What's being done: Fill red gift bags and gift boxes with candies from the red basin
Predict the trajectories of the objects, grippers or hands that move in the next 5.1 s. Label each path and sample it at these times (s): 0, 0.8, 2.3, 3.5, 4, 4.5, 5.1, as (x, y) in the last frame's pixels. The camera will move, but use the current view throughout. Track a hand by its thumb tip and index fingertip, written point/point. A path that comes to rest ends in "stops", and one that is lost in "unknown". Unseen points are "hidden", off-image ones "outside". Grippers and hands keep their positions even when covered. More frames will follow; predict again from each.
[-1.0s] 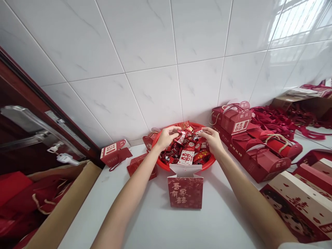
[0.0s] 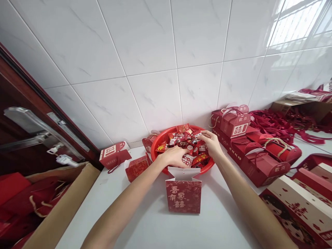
red floral paper gift bag: (184, 193) (184, 193) (184, 193) (189, 228) (193, 206) (195, 209) (192, 204)
left hand: (190, 169)/(191, 154) (189, 168)/(195, 164) (185, 137)/(184, 130) outside outside/(208, 243) (181, 193)/(195, 194) (175, 160)/(183, 161)

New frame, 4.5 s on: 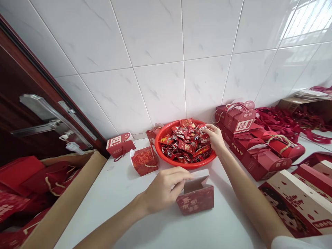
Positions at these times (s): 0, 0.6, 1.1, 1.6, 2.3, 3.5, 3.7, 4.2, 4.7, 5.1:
left hand: (184, 179)/(197, 181) (179, 151)/(186, 151) (186, 166)/(195, 153) (187, 169)/(195, 160) (187, 165)/(197, 155) (174, 132)/(174, 120) (170, 133)/(170, 119) (179, 161)/(178, 155) (181, 165)/(182, 157) (182, 163)/(185, 155)

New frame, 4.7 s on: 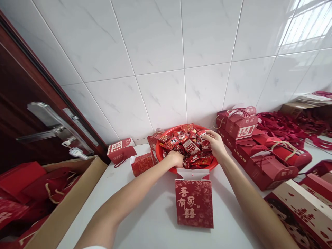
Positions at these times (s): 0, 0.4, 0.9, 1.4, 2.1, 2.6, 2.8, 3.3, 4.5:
small red and white candy packet: hidden hidden (183, 155) (180, 133) (176, 131) hidden hidden hidden hidden
left hand: (182, 172)/(183, 164) (183, 170)/(186, 161) (186, 165)/(193, 154) (185, 141)/(185, 123) (176, 141)/(178, 118) (179, 136)/(180, 123) (180, 133)/(182, 127) (177, 138)/(181, 136) (184, 169)/(184, 168)

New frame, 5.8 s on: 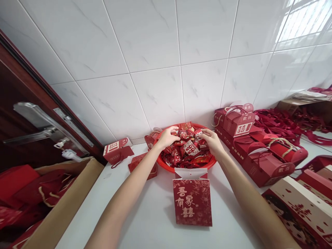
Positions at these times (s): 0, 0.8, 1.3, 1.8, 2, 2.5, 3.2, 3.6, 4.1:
left hand: (179, 140)/(180, 130) (190, 172)/(192, 165) (193, 172)/(196, 161) (188, 148)/(187, 132) (184, 146)/(187, 132) (183, 139)/(185, 134) (188, 138)/(184, 144) (187, 136)/(181, 146) (186, 136)/(183, 139)
right hand: (198, 135)/(199, 133) (198, 135)/(199, 133) (197, 135)/(199, 133) (197, 134)/(200, 132) (197, 135)/(199, 133) (194, 140)/(195, 135) stops

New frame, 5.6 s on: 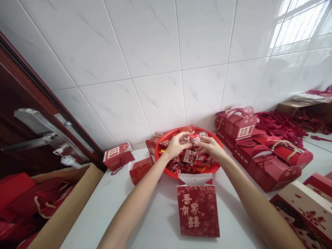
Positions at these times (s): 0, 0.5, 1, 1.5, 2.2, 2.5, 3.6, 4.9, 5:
handful of red wrapped candies: (196, 140) (203, 136) (204, 139) (204, 140) (200, 141) (198, 142) (199, 143) (202, 139) (209, 136)
left hand: (194, 144)/(192, 134) (188, 171)/(191, 175) (188, 175)/(191, 164) (187, 172)/(188, 169) (186, 153)/(187, 143) (186, 153)/(188, 139) (180, 170)/(188, 170) (173, 146)/(181, 142) (179, 158)/(186, 143)
right hand: (194, 143)/(193, 140) (202, 137)/(205, 136) (201, 138)/(205, 137) (201, 138)/(206, 137) (197, 142)/(200, 140) (196, 143)/(196, 141) (195, 144)/(200, 142) (196, 139)/(195, 138) (203, 137)/(201, 136)

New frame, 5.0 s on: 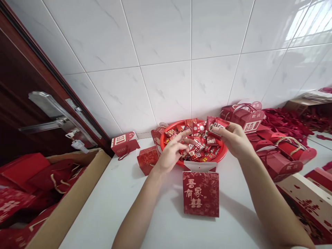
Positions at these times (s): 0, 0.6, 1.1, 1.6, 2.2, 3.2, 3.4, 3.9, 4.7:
red floral paper gift bag: (201, 192) (200, 192) (210, 208) (191, 193) (189, 192) (188, 185) stops
handful of red wrapped candies: (217, 127) (224, 134) (222, 139) (221, 141) (221, 144) (193, 166) (200, 163) hidden hidden
left hand: (186, 147)/(192, 134) (192, 166)/(197, 151) (198, 180)/(201, 170) (189, 176)/(194, 169) (178, 180)/(188, 168) (178, 179)/(187, 172) (178, 178)/(184, 173) (182, 177)/(189, 160) (179, 166)/(184, 166)
right hand: (211, 128)/(209, 127) (218, 136)/(212, 128) (217, 144)/(208, 130) (216, 143)/(210, 137) (213, 149)/(206, 139) (194, 170)/(184, 163) (192, 172)/(183, 163) (192, 165)/(186, 158) (200, 165)/(206, 169)

